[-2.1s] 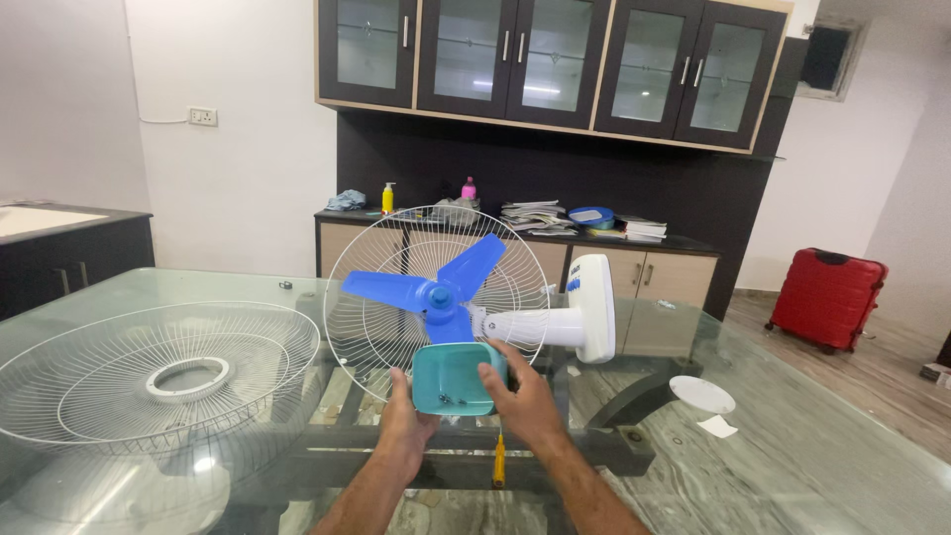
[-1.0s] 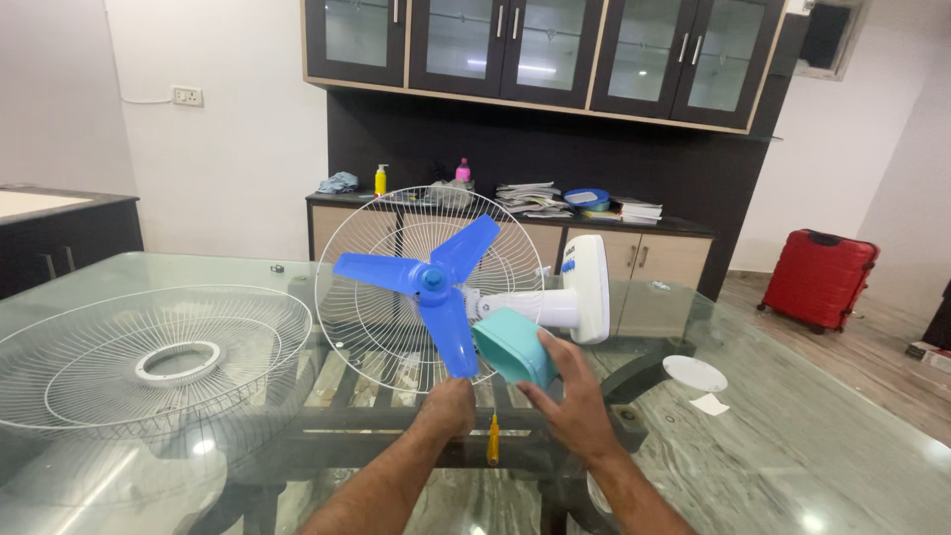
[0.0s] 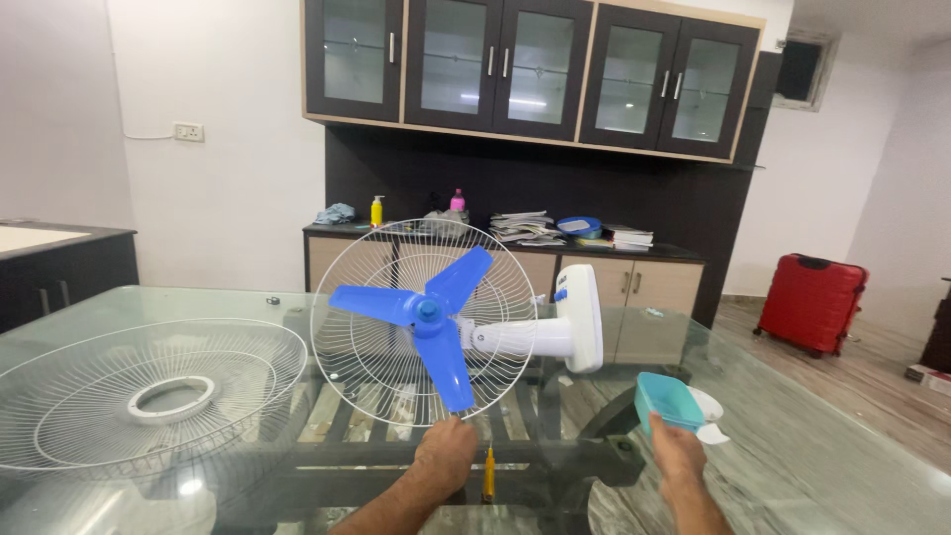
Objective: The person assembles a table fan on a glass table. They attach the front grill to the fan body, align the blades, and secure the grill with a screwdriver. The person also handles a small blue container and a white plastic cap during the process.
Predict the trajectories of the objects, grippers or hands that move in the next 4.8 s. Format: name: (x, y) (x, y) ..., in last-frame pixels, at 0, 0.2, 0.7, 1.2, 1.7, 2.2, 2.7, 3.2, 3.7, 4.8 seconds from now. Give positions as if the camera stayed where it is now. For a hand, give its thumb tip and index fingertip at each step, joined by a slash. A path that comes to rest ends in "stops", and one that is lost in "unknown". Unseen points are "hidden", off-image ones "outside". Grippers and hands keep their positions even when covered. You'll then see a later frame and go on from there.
white table fan with blue blades: (443, 320) (443, 320) (447, 327) (428, 339) (397, 298) (461, 295) stops
white wire front grill: (171, 397) (171, 397) (171, 397) (171, 397) (171, 397) (171, 397) (231, 382) (379, 345) (424, 429) (433, 444)
yellow screwdriver: (489, 471) (489, 471) (489, 471) (489, 471) (489, 471) (489, 471) hidden hidden hidden (574, 454)
left hand: (459, 457)/(460, 451) (452, 444)/(455, 436) (452, 457)/(450, 417) (438, 466)/(448, 433) (400, 411)/(410, 391) (315, 382)/(292, 347) (300, 394)/(298, 389) (425, 420)/(432, 408) (476, 522)/(478, 508) outside/(502, 534)
right hand: (655, 414)/(660, 430) (627, 420)/(639, 426) (558, 378)/(568, 367) (563, 429)/(587, 402) (530, 417)/(544, 399) (548, 386)/(562, 379) (433, 456)/(447, 424) (467, 459)/(467, 452) (560, 444)/(560, 442) (581, 416)/(580, 406)

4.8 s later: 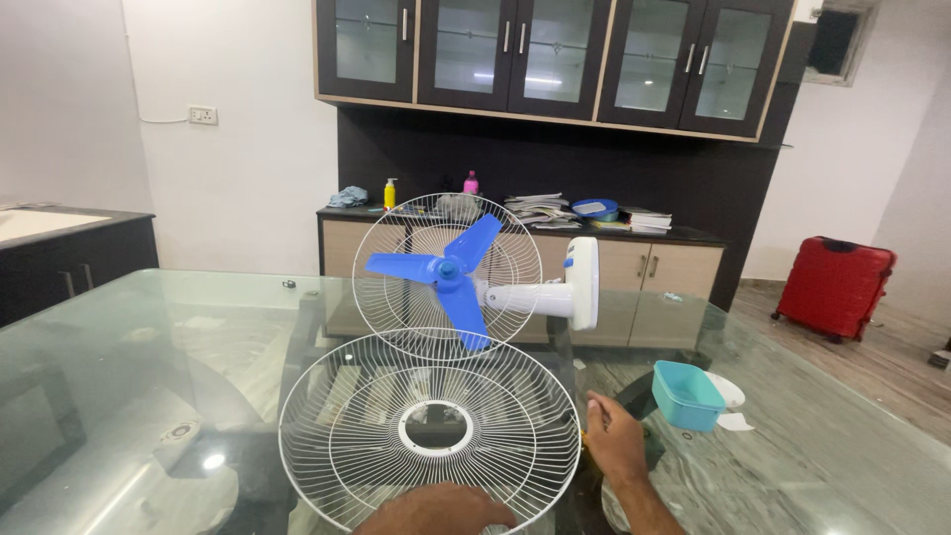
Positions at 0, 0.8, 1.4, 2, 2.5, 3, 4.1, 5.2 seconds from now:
white wire front grill: (435, 428) (436, 426) (437, 425) (437, 425) (437, 399) (423, 425) (433, 450) (451, 446)
round white plastic cap: (725, 391) (725, 391) (725, 391) (698, 392) (629, 317) outside (434, 437) (457, 442)
right hand: (590, 402)/(589, 393) (743, 407)/(730, 391) (722, 426)/(718, 402) (739, 421)/(738, 408) (700, 304)/(698, 302) outside (550, 431)/(552, 424) (472, 458)/(479, 436)

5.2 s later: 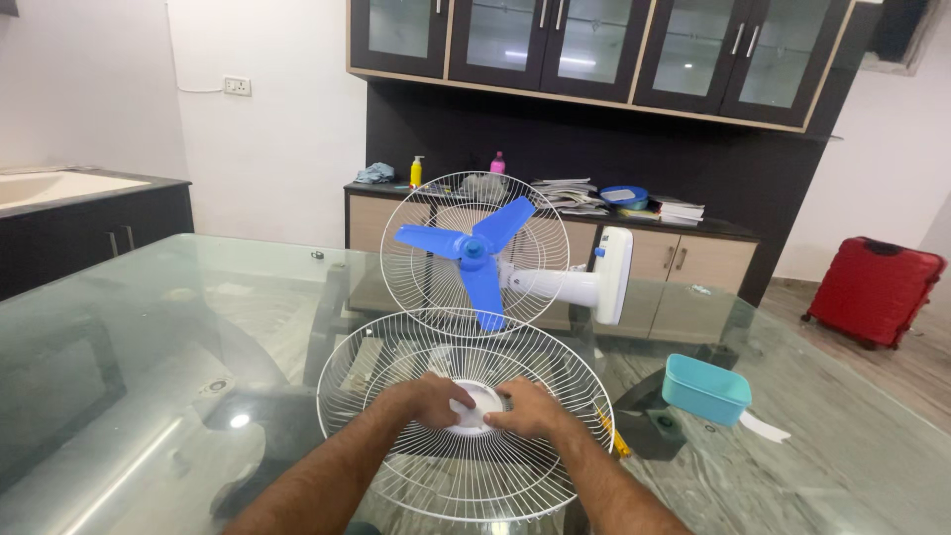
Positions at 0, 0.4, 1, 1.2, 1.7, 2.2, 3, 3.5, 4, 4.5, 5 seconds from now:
left hand: (455, 421)/(472, 407) (448, 417)/(472, 406) (464, 410)/(465, 381) (462, 408)/(466, 377) (454, 413)/(466, 402) (447, 406)/(459, 393) (441, 410)/(453, 402) (444, 413)/(474, 396) (476, 432)/(477, 390) stops
right hand: (488, 423)/(495, 403) (495, 418)/(498, 392) (574, 370)/(579, 363) (588, 384)/(599, 379) (598, 420)/(591, 403) (612, 416)/(606, 397) (610, 422)/(602, 401) (605, 418)/(597, 398) (607, 419)/(598, 397) (608, 419)/(598, 401) (609, 426)/(599, 408)

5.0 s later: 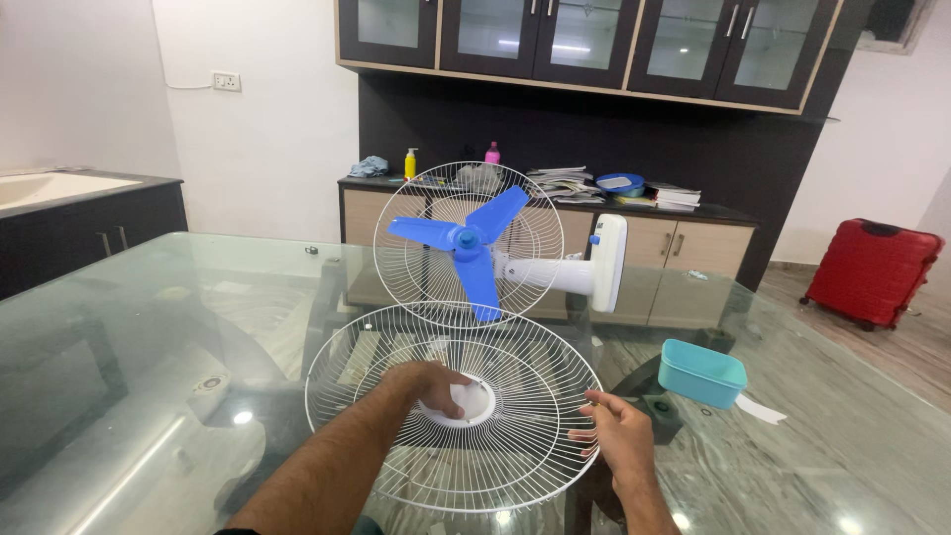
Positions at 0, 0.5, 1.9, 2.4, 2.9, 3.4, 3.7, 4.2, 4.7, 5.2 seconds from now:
yellow screwdriver: hidden hidden hidden hidden hidden hidden (610, 423) (610, 423) (610, 423) (617, 402)
left hand: (464, 422)/(471, 385) (464, 420)/(472, 385) (464, 420)/(470, 385) (465, 421)/(470, 385) (464, 422)/(471, 386) (464, 398)/(469, 379) (468, 373)/(473, 361) (463, 402)/(472, 391) (463, 412)/(474, 401) (470, 408)/(475, 397)
right hand: (600, 410)/(590, 393) (599, 411)/(589, 393) (599, 409)/(589, 392) (600, 412)/(588, 395) (599, 412)/(586, 395) (596, 393)/(618, 384) (667, 383)/(665, 388) (693, 415)/(689, 408) (585, 436)/(585, 396) (621, 401)/(615, 391)

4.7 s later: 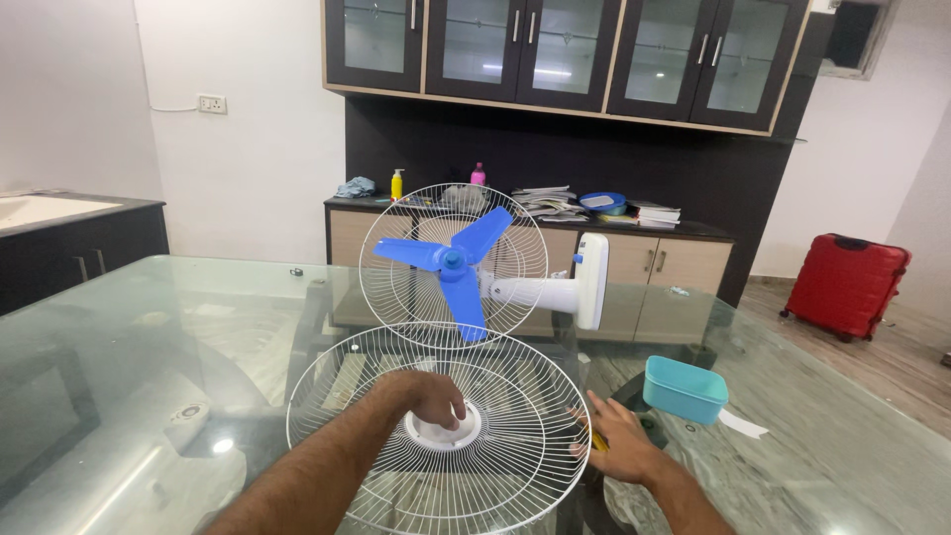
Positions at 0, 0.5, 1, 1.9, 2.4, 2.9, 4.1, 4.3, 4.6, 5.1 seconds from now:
yellow screwdriver: (597, 438) (606, 417) (602, 422) (606, 419) (615, 424) (624, 431) stops
left hand: (452, 431)/(463, 420) (459, 426)/(464, 415) (488, 411)/(490, 397) (458, 424)/(465, 412) (453, 427)/(462, 416) (446, 429)/(448, 420) (445, 431)/(453, 419) (441, 428)/(439, 417) (444, 434)/(445, 421) (444, 432)/(437, 420)
right hand: (574, 451)/(574, 411) (609, 416)/(604, 405) (607, 421)/(602, 413) (606, 424)/(599, 413) (598, 409)/(598, 403) (487, 376)/(487, 370) (474, 401)/(478, 395) (473, 401)/(479, 397) (474, 397)/(477, 393) (468, 402)/(477, 396)

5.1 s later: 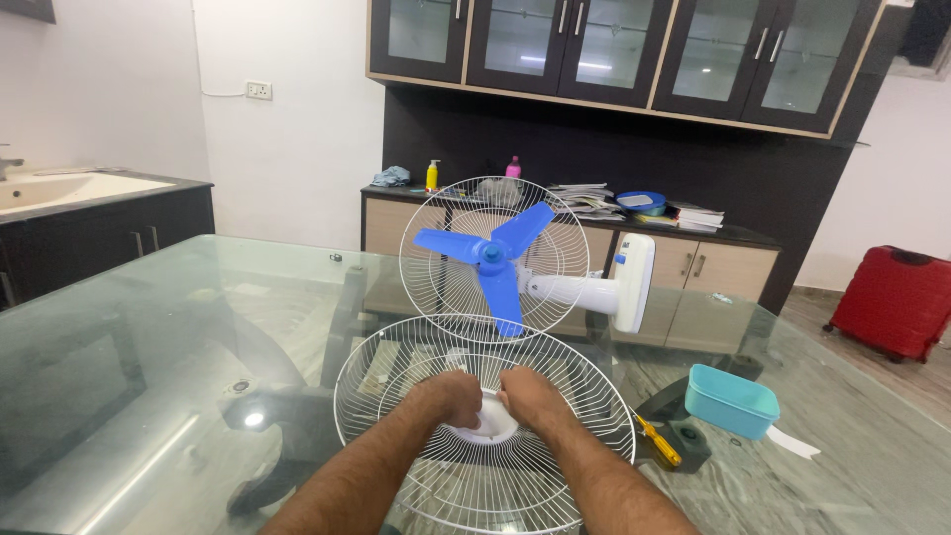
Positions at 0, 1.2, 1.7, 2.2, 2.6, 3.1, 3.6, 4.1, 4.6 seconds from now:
yellow screwdriver: (658, 440) (666, 413) (660, 424) (666, 425) (666, 428) (668, 429) (667, 430) (665, 424) (665, 399)
right hand: (497, 400)/(506, 394) (667, 429)/(676, 411) (653, 435)/(651, 423) (661, 432)/(660, 425) (651, 437)/(652, 434) (653, 434)/(653, 431) (649, 437)/(651, 436) (655, 426)/(657, 423) (627, 382)/(625, 374)

